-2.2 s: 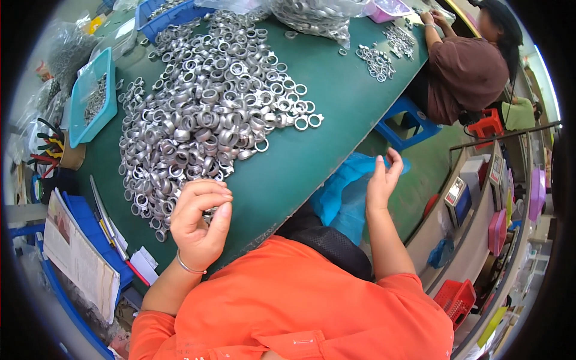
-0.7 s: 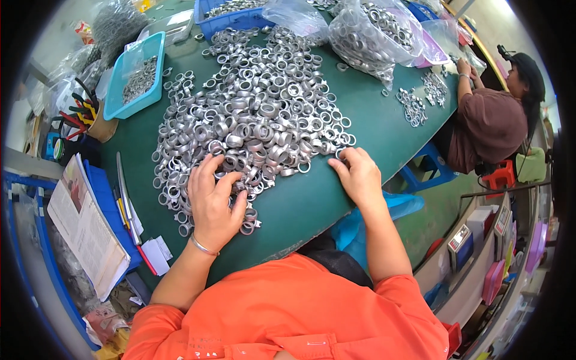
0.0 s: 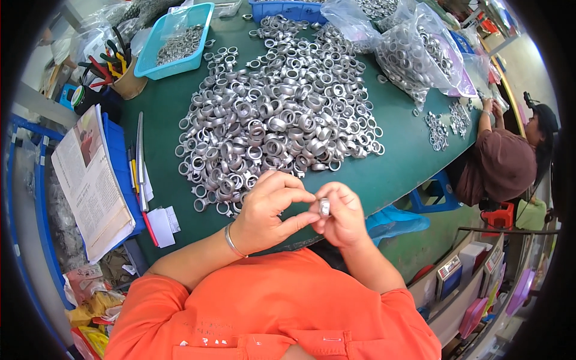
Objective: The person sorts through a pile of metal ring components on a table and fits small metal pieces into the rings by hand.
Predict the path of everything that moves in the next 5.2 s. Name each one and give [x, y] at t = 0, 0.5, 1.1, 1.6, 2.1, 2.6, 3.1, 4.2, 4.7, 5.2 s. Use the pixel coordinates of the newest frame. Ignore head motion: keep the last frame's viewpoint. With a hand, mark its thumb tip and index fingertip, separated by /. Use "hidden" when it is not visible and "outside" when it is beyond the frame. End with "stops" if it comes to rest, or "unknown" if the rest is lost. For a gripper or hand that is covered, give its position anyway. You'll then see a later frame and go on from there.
handful of silver metal rings: [324, 208] [323, 201] [322, 192] [284, 191] [289, 156] [298, 205] [281, 128] [294, 189] [282, 147] [305, 189]
small bunch of silver metal rings: hidden [274, 183] [268, 193] [251, 191] [240, 188] [256, 194] [252, 190] [250, 196] [224, 187] [227, 187]
left hand: [310, 216]/[309, 199] [278, 189]/[279, 176] [286, 199]/[285, 186] [270, 194]/[265, 177] [260, 188]/[253, 181] [280, 203]/[274, 173] [265, 189]/[256, 182] [268, 200]/[263, 187] [243, 184]/[237, 181] [249, 183]/[243, 179]
right hand: [334, 190]/[321, 195] [310, 150]/[323, 152] [298, 195]/[311, 184] [271, 195]/[273, 190] [285, 158]/[289, 149] [291, 183]/[279, 194] [283, 129]/[287, 118] [290, 186]/[282, 180] [281, 149]/[285, 143] [302, 183]/[286, 174]

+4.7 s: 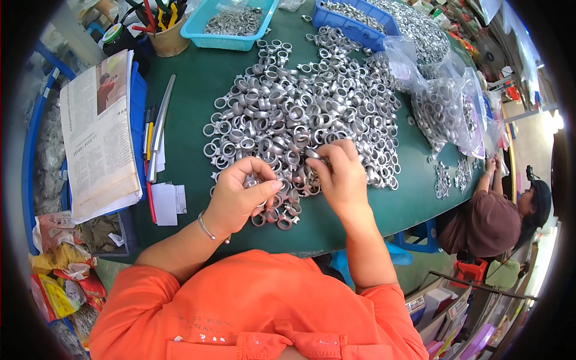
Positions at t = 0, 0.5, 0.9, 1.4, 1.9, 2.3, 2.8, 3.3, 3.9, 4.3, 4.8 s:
handful of silver metal rings: [317, 157] [332, 204] [320, 165] [328, 194] [337, 210] [315, 172] [333, 197] [328, 211] [339, 199] [334, 202] [335, 209]
small bunch of silver metal rings: [254, 182] [257, 183] [264, 165] [289, 173] [288, 198] [276, 191] [270, 192] [289, 207] [289, 191] [305, 187] [299, 199]
left hand: [275, 184]/[269, 179] [281, 185]/[275, 179] [278, 160]/[282, 153] [294, 182]/[292, 176] [293, 194]/[298, 191] [279, 188]/[292, 179] [288, 197]/[279, 187] [293, 203]/[295, 198] [294, 189]/[301, 183] [302, 194]/[303, 187] [305, 209]/[305, 200]
right hand: [315, 160]/[321, 154] [331, 197]/[317, 185] [321, 166]/[325, 156] [325, 189]/[323, 179] [342, 205]/[329, 192] [312, 176]/[318, 171] [316, 204]/[326, 192] [340, 191]/[324, 185] [326, 190]/[326, 180] [322, 203]/[328, 196] [317, 215]/[331, 192]

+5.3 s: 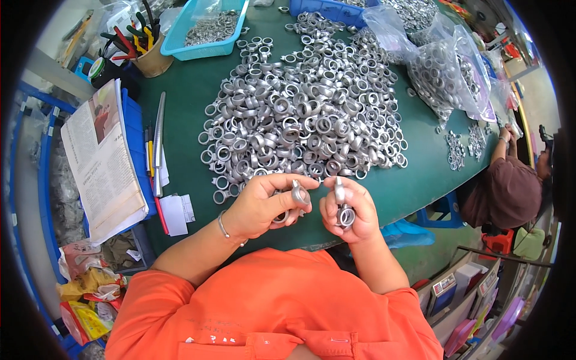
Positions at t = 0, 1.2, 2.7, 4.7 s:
handful of silver metal rings: [343, 207] [416, 242] hidden hidden
left hand: [301, 193]/[315, 187] [288, 181]/[297, 179] [298, 199]/[304, 203] [342, 175]/[346, 170]
right hand: [349, 187]/[328, 184] [431, 237]/[427, 231] [386, 237]/[383, 236] [340, 192]/[350, 193]

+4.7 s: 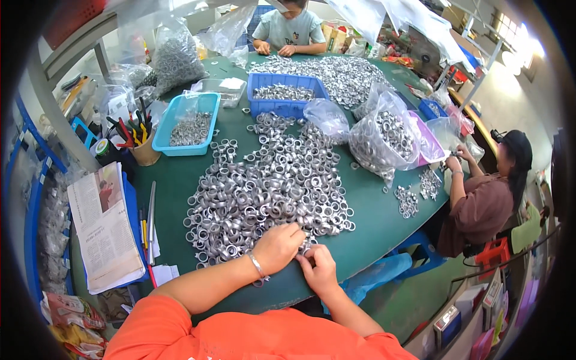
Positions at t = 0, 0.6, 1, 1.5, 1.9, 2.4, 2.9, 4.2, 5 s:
few silver metal rings: [306, 256] [291, 254] [285, 267] [299, 270] [306, 247] [319, 264] [307, 271] [316, 263] [320, 264]
silver metal ring: hidden [283, 254] [279, 267] [276, 271] hidden hidden hidden hidden hidden
left hand: [297, 242]/[299, 238] [280, 264]/[284, 246] [279, 278]/[274, 260] [270, 272]/[270, 259] [289, 249]/[289, 243] [284, 270]/[282, 266] [288, 277]/[288, 272] [272, 256]/[278, 252] [270, 263]/[274, 258]
right hand: [300, 257]/[308, 256] [289, 264]/[293, 259] [284, 276]/[288, 270] [305, 270]/[298, 262] [303, 250]/[308, 241] [313, 261]/[316, 255] [310, 266]/[306, 263] [310, 271]/[313, 265] [318, 264]/[311, 257]

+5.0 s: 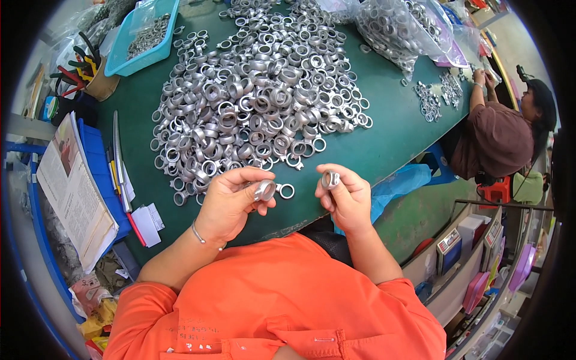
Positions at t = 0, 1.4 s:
few silver metal rings: [330, 180] [297, 191]
left hand: [263, 185]/[268, 176] [291, 201]/[289, 194]
right hand: [328, 179]/[318, 170] [297, 188]/[289, 187]

